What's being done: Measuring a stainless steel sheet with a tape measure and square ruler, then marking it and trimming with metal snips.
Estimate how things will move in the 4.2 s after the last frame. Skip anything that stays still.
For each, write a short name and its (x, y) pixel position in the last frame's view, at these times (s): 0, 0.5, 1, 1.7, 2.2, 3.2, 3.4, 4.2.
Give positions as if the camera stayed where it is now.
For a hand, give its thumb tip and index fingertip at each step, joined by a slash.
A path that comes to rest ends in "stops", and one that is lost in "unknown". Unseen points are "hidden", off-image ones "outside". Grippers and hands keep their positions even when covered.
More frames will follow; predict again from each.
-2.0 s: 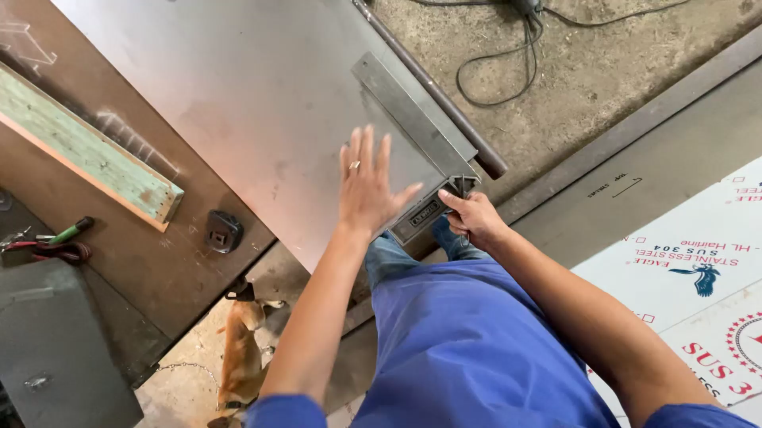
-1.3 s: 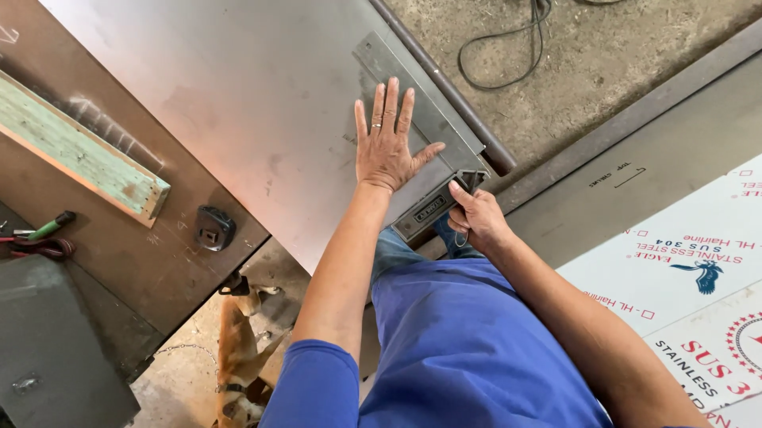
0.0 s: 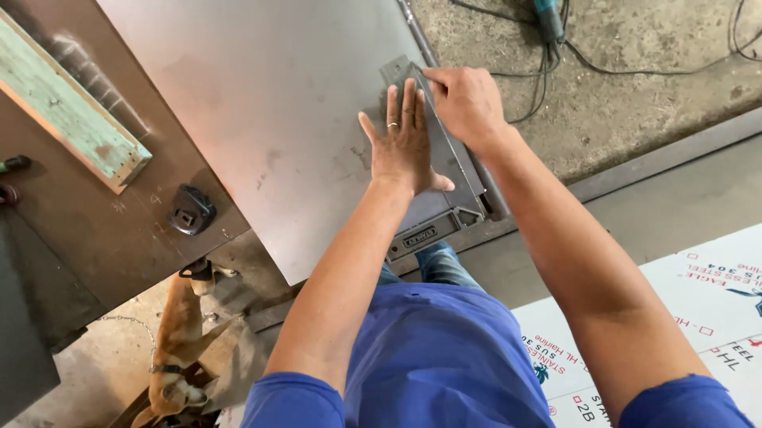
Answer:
metal try square: (438, 172) (436, 168) (447, 171) (423, 177) (424, 174) (422, 187) (419, 178) (419, 176)
thin metal scriber: (419, 70) (479, 196) hidden hidden hidden (415, 114) (405, 91) (393, 76)
left hand: (450, 195)/(413, 91) (451, 194)/(415, 90) (453, 202)/(421, 98) (417, 164)/(396, 114) (421, 170)/(400, 116) (427, 199)/(385, 102) (426, 197)/(384, 101) (426, 188)/(387, 97)
right hand: (432, 82)/(425, 70) (486, 189)/(475, 177) (457, 218)/(454, 238) (434, 226)/(431, 249) (434, 225)/(433, 249) (433, 128)/(426, 114) (420, 104)/(413, 92) (408, 80)/(402, 75)

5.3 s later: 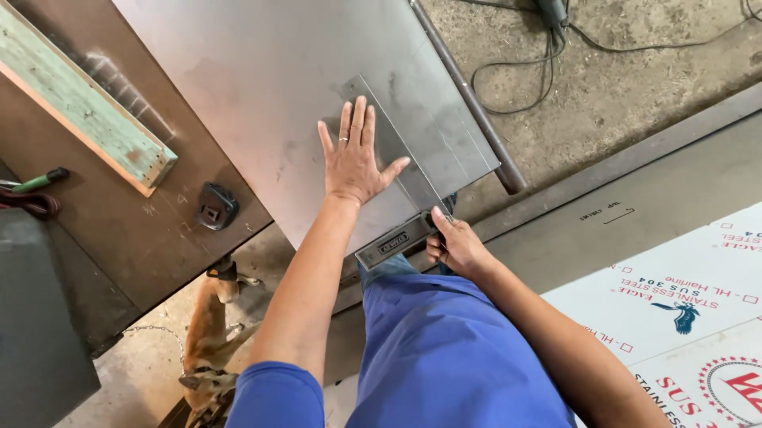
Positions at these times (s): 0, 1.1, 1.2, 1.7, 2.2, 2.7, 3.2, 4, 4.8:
metal try square: (407, 172) (408, 176) (411, 178) (398, 201) (319, 217) (318, 239) (299, 248) (296, 236) (295, 241)
thin metal scriber: (450, 210) hidden hidden hidden (342, 238) (300, 178) (241, 173) (246, 155) (244, 160)
left hand: (406, 162)/(367, 106) (398, 155)/(370, 108) (395, 161)/(370, 108) (374, 223)/(365, 196) (353, 265)/(356, 254) (332, 284)/(344, 271) (324, 276)/(335, 269) (302, 281)/(312, 277) (320, 274)/(329, 264)
right hand: (436, 210)/(434, 229) (439, 213)/(414, 211) (442, 213)/(417, 210) (426, 243)/(405, 246) (331, 272)/(338, 260) (319, 216)/(313, 196) (291, 221)/(252, 178) (293, 210)/(244, 156) (290, 214)/(244, 159)

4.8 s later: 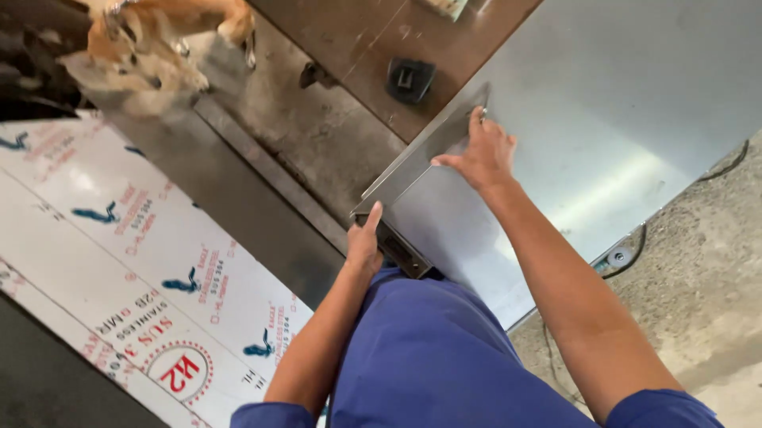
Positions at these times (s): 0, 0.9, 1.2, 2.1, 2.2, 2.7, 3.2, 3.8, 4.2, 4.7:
metal try square: (402, 172) (404, 175) (409, 177) (412, 175) (410, 175) (408, 174) (406, 174) (407, 174) (399, 177) (435, 138)
thin metal scriber: (483, 112) (487, 122) (493, 117) (493, 114) (491, 112) (488, 113) (487, 114) (484, 119) (403, 174) (368, 189)
left hand: (377, 207)/(380, 205) (387, 206)/(385, 204) (392, 208)/(390, 210) (392, 204)/(388, 206) (390, 202)/(387, 204) (386, 200)/(385, 204) stops
right hand: (434, 167)/(480, 108) (437, 166)/(480, 109) (440, 168)/(482, 112) (444, 167)/(482, 112) (442, 165)/(481, 109) (438, 164)/(478, 108) (438, 165)/(478, 109) (443, 152)/(475, 109) (402, 175)/(394, 163) (375, 185)/(388, 179)

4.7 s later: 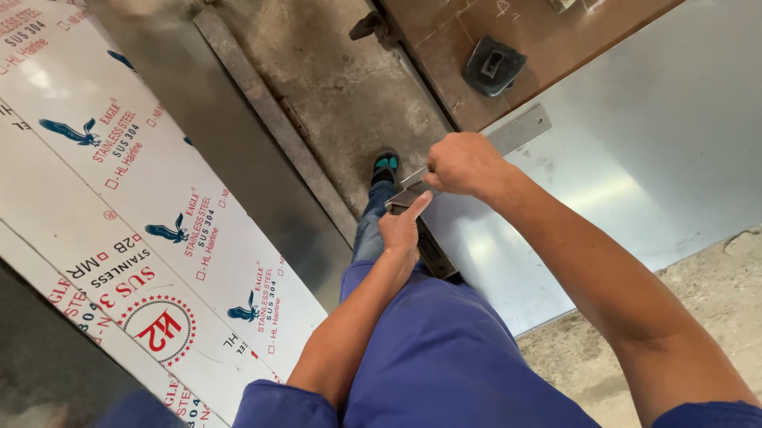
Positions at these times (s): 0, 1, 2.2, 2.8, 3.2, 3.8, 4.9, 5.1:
metal try square: (500, 140) (455, 166) (455, 167) (453, 169) (450, 171) (470, 162) (590, 340) (525, 354)
thin metal scriber: (419, 182) (553, 101) (548, 110) (545, 107) hidden hidden hidden hidden
left hand: (427, 195)/(419, 195) (427, 196)/(415, 197) (428, 195)/(416, 196) (429, 195)/(419, 198) (429, 195)/(418, 195) (429, 202)/(419, 202) (592, 364)/(571, 339) (569, 182)/(582, 140)
right hand: (429, 179)/(443, 175) (571, 99)/(589, 106) (563, 116)/(575, 130) (577, 113)/(576, 120) (533, 127)/(531, 128) (435, 210)/(443, 207) (515, 333)/(526, 321) (510, 349)/(515, 343)

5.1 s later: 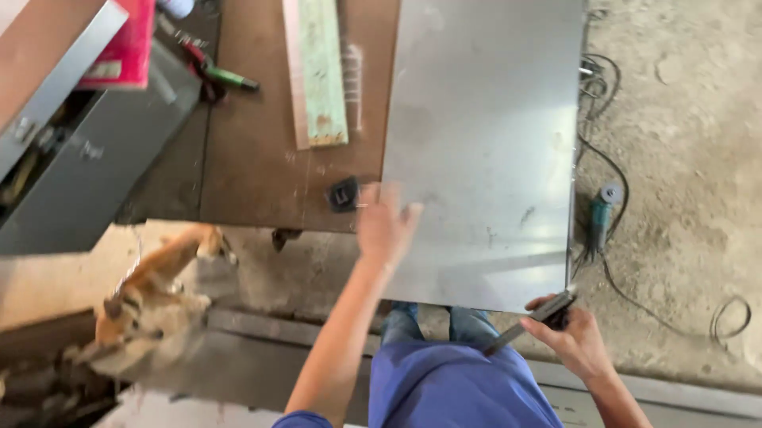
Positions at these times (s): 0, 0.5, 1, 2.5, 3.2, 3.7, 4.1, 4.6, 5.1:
metal try square: (542, 315) (655, 369) (527, 210) (511, 190) (680, 160) outside outside outside outside
black tape measure: (344, 195) (358, 190) (438, 218) (446, 224) (478, 198) (471, 215) (515, 100) outside outside
left hand: (416, 207)/(397, 185) (377, 203)/(365, 170) (447, 233)/(441, 199) (475, 227)/(450, 208) (510, 196)/(486, 193) (493, 198)/(479, 205) unknown
right hand: (526, 323)/(531, 314) (605, 379)/(610, 387) (517, 282)/(525, 258) (516, 236)/(514, 228) (682, 206)/(655, 205) outside outside outside outside

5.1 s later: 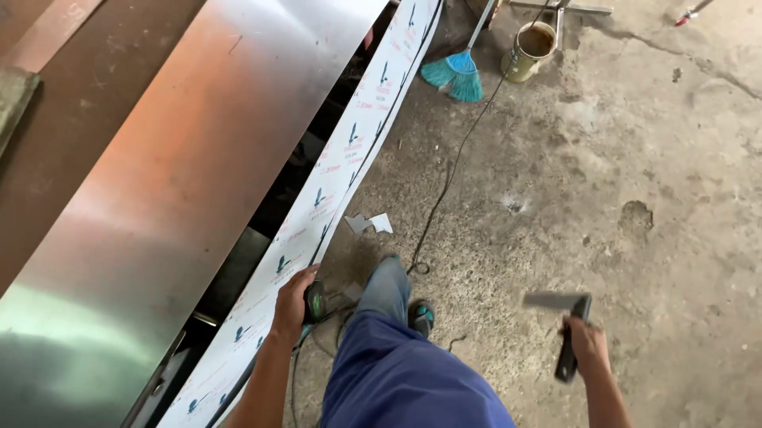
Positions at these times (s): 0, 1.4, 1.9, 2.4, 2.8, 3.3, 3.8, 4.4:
metal try square: (571, 309) outside outside outside outside (285, 37) stops
black tape measure: (313, 302) outside outside outside outside (307, 50) outside outside
long stainless steel sheet: (190, 178) (190, 178) (190, 178) (216, 127) (262, 34) (258, 50) stops
left hand: (310, 272)/(319, 266) outside outside outside outside (270, 46)/(295, 38) outside outside
right hand: (570, 319)/(564, 329) outside unknown

